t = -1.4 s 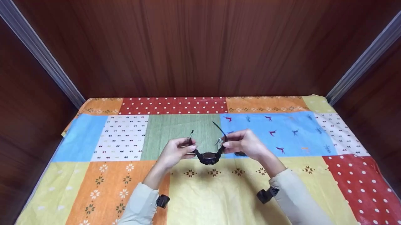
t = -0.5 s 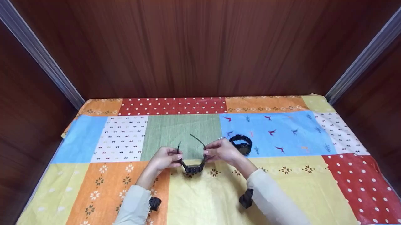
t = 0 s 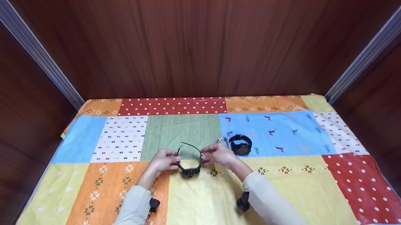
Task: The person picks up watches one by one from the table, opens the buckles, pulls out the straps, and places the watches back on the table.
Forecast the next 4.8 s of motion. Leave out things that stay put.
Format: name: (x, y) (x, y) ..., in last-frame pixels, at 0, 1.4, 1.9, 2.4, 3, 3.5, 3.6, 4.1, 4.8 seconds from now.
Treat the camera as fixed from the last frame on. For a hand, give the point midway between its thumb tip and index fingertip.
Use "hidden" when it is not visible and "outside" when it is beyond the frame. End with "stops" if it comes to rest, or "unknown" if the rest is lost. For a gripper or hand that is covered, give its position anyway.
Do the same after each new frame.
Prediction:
left hand: (183, 156) (179, 150) (185, 145) (201, 140) (214, 143) (218, 147) stops
right hand: (204, 153) (218, 149) (231, 141) (236, 142) (235, 145) (235, 145) stops

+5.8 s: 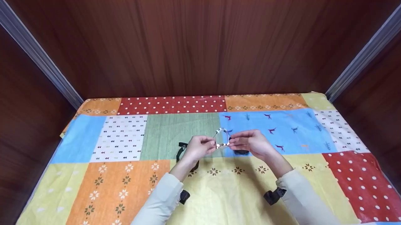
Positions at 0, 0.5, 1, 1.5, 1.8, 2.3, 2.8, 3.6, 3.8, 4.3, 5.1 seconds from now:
right hand: (236, 137) (233, 135) (231, 135) (228, 135) (228, 136) (226, 141) (224, 136) (223, 137) stops

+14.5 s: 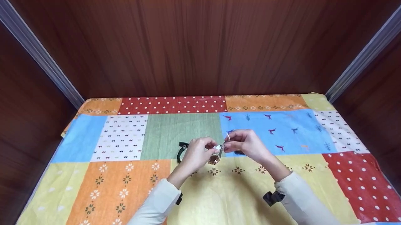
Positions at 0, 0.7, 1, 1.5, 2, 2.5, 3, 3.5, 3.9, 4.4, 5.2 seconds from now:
left hand: (222, 147) (221, 148) (222, 147) (224, 145) (223, 146) (221, 146) (222, 148) (222, 147) (222, 146) (220, 142) (213, 139)

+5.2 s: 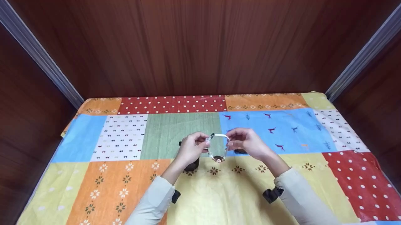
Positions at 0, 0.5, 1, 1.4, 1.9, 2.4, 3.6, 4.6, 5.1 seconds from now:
left hand: (213, 138) (211, 139) (211, 143) (210, 143) (208, 141) (205, 137) (221, 141) (235, 142) (236, 139)
right hand: (229, 140) (228, 140) (225, 144) (225, 144) (224, 143) (231, 138) (252, 136) (257, 140) (256, 142)

